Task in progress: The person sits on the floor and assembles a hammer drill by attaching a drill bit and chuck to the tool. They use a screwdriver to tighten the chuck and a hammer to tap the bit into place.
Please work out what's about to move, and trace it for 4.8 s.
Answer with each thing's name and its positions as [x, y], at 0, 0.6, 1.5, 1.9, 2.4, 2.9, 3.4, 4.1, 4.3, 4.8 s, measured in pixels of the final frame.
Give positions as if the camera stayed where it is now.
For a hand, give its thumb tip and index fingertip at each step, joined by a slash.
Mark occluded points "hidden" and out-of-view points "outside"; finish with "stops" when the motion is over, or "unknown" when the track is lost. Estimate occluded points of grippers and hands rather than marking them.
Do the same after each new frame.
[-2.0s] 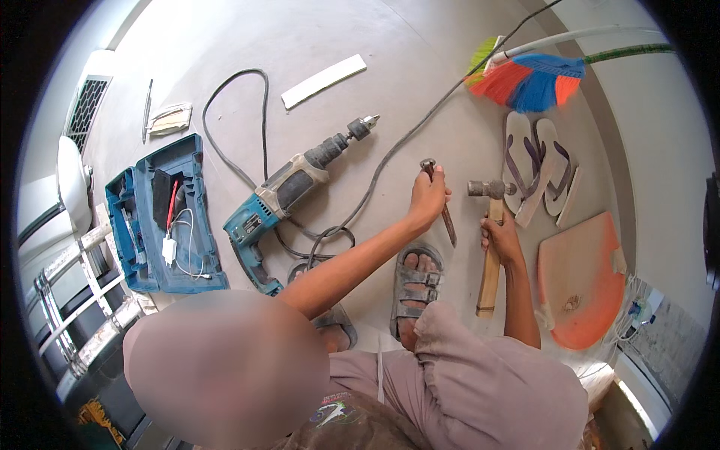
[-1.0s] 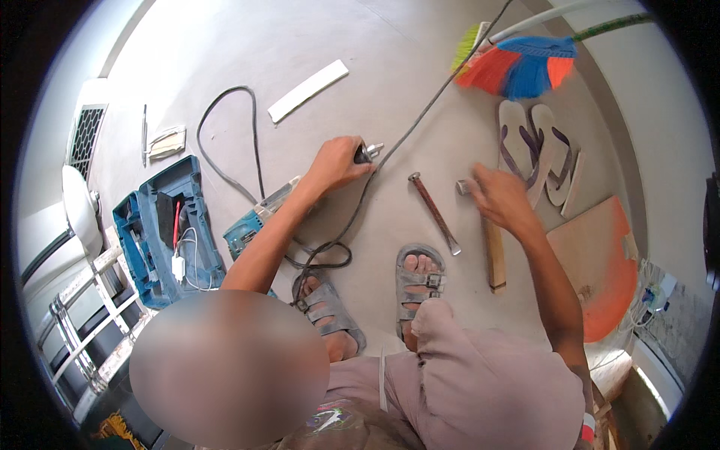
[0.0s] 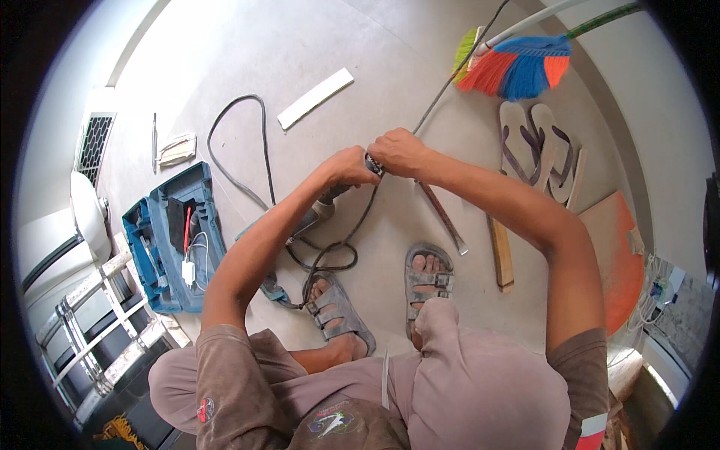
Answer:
teal corded hammer drill: [302, 220] [292, 217] [286, 215] [286, 214] stops
rusty steel chisel: [441, 214] [441, 214] [441, 214] [441, 214] [441, 214] [440, 211] [373, 129] [391, 130] [397, 127] [395, 141]
wooden-handled hammer: [498, 234] [498, 234] [498, 234] [498, 234] [498, 234] [498, 234] [498, 217] [513, 207] [578, 169] [489, 117]
metal drill chuck: [376, 163] [380, 166] [375, 167] [374, 168] [375, 166] [385, 183] stops
left hand: [375, 183]/[363, 180] [375, 177]/[370, 160] [378, 183]/[370, 161] [377, 180]/[368, 158] [378, 178]/[368, 158] [381, 197]/[377, 172] [383, 98]/[389, 108] [411, 101]/[402, 122] [421, 103]/[409, 126] [421, 123]/[406, 142]
right hand: [382, 160]/[383, 158] [392, 169]/[391, 161] [390, 171]/[390, 160] [389, 169]/[390, 160] [434, 168]/[438, 160] [449, 233]/[460, 225] [489, 207]/[501, 197] [507, 211]/[510, 208] [575, 176]/[570, 162] [484, 114]/[491, 114]

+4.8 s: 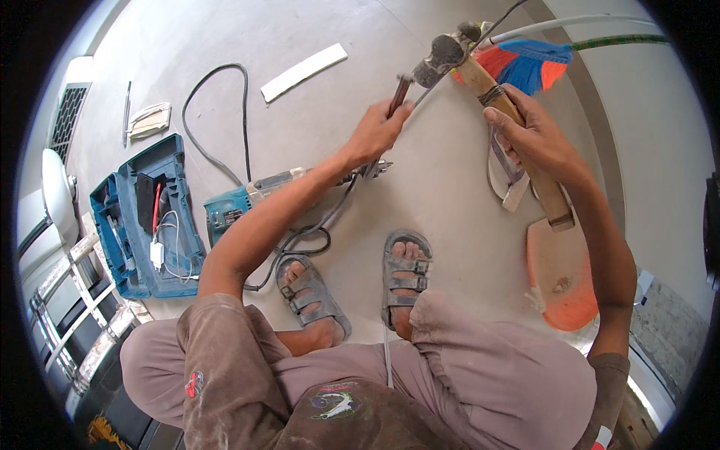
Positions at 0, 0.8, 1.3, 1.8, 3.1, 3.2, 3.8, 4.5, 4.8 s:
teal corded hammer drill: [268, 190] [268, 190] [268, 190] [268, 190] [268, 190] [268, 190] [293, 197] [289, 188] [282, 190]
rusty steel chisel: [386, 124] [408, 121] [418, 129] [389, 162] [372, 102] [365, 99] [318, 135] stops
wooden-handled hammer: [504, 115] [569, 109] [546, 128] [520, 171] [505, 181] [497, 196] [463, 211] stops
metal drill chuck: [376, 169] [376, 169] [376, 169] [376, 169] [376, 169] [376, 169] [382, 164] [392, 167] [386, 167]
left hand: [414, 108]/[397, 125] [440, 108]/[421, 122] [446, 121]/[429, 128] [421, 152]/[404, 157] [400, 95]/[385, 103] [389, 94]/[375, 98] [362, 164]/[356, 144] [365, 167]/[366, 144] [373, 182]/[377, 148]
right hand: [489, 109]/[492, 108] [560, 88]/[556, 101] [534, 123]/[537, 120] [510, 173]/[509, 163] [491, 191]/[497, 182] [484, 201]/[488, 191] [454, 223]/[452, 204] [457, 221]/[465, 204] [464, 212]/[475, 205]

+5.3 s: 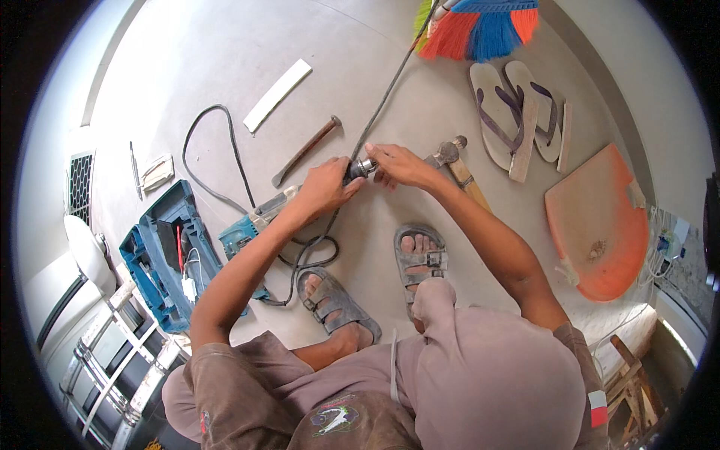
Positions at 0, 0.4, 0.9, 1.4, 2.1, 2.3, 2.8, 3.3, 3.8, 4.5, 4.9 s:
teal corded hammer drill: [273, 209] [268, 216] [268, 217] [253, 220] [257, 232] [256, 234] [256, 234] [253, 236] [257, 236] stops
metal drill chuck: [364, 168] [361, 173] [359, 179] [350, 183] [357, 189] [355, 191] [363, 190] stops
left hand: [363, 183]/[348, 159] [335, 205]/[326, 184] [328, 211]/[323, 189] [329, 213]/[321, 193] [343, 209]/[333, 191] stops
right hand: [368, 145]/[373, 168] [364, 174]/[358, 155] [363, 194]/[358, 165] [351, 199]/[343, 166] [365, 190]/[360, 168] [366, 198]/[361, 166] [365, 192]/[366, 178] [382, 192]/[365, 177] [365, 210]/[379, 191] [373, 187]/[374, 167] [373, 183]/[371, 171]

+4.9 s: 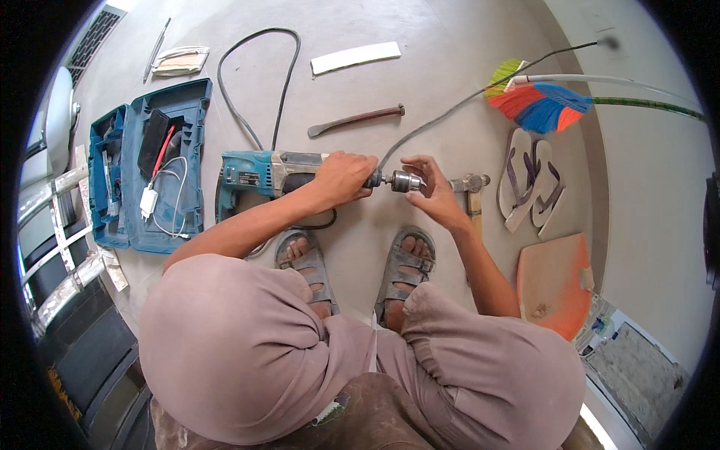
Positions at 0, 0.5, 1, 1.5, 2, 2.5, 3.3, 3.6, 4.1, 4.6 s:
metal drill chuck: [405, 181] [406, 183] [426, 172] stops
black-handled screwdriver: hidden hidden hidden hidden hidden hidden [430, 171] [449, 213] [448, 212] [441, 214]
metal chuck adapter shank: [386, 180] [387, 181] [392, 180] [398, 180] [398, 180] [398, 180] [392, 181] [389, 181] [384, 190] [380, 198]
left hand: [366, 188]/[365, 171] [365, 191]/[364, 170] [372, 189]/[375, 170] [262, 112]/[258, 110] [182, 128]/[156, 111] [182, 140]/[177, 120] [418, 175]/[450, 139] [384, 187]/[384, 175] [378, 196]/[373, 188] [375, 203]/[371, 195]
right hand: [407, 177]/[404, 167] [401, 191]/[401, 175] [429, 185]/[429, 161] [458, 172]/[460, 173] [483, 197]/[484, 201] [477, 200]/[480, 192] [444, 172]/[434, 163] [470, 211]/[465, 211] [471, 209]/[465, 212] [468, 205]/[460, 215]

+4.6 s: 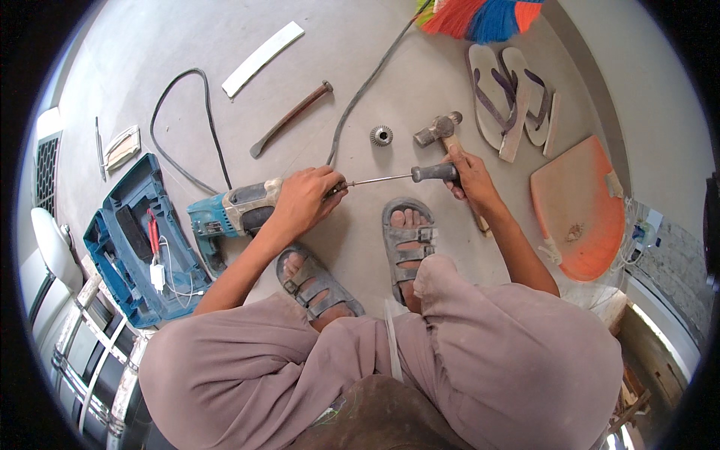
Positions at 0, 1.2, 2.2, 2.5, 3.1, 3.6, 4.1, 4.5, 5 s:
black-handled screwdriver: [421, 173] [422, 185] [418, 182] [418, 180] [419, 182] [417, 187] [419, 189] [421, 188] [431, 169]
right hand: [446, 153]/[443, 166] [447, 183]/[442, 177] [452, 177]/[444, 173] [454, 163]/[440, 165] [454, 172]/[441, 171] [452, 167]/[441, 168] [453, 163]/[438, 166] [449, 165]/[436, 169] [461, 158]/[447, 170]

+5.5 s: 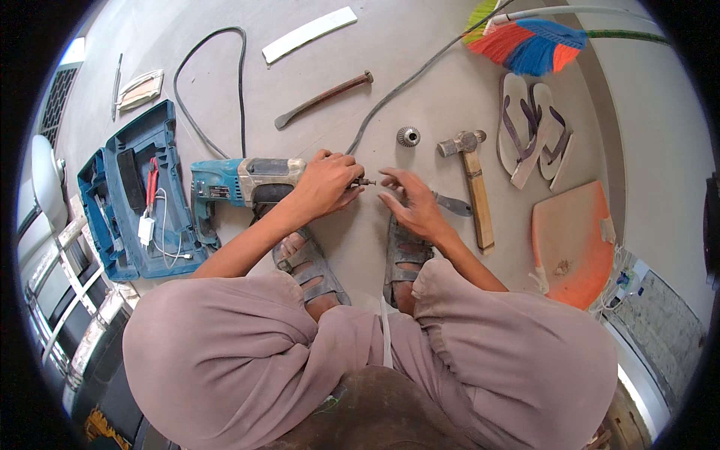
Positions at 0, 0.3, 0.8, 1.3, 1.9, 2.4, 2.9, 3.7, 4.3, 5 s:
metal chuck adapter shank: [364, 181] [365, 183] [366, 184] [363, 183] [364, 183] [364, 184] [363, 184] [362, 183] [357, 186] [418, 191]
left hand: [360, 189]/[355, 176] [360, 189]/[357, 178] [363, 190]/[357, 179] [362, 192]/[357, 178] [361, 190]/[356, 179] [361, 191]/[358, 178] [359, 191]/[356, 178] [359, 192]/[356, 177] [348, 197]/[348, 176] [338, 184]/[336, 156]
right hand: [388, 193]/[388, 178] [376, 179]/[375, 187] [378, 176]/[378, 192] [375, 177]/[377, 195] [370, 183]/[373, 192] [379, 173]/[374, 188] [375, 180]/[377, 194] [379, 176]/[376, 192] [358, 193]/[363, 188] [426, 197]/[426, 193]

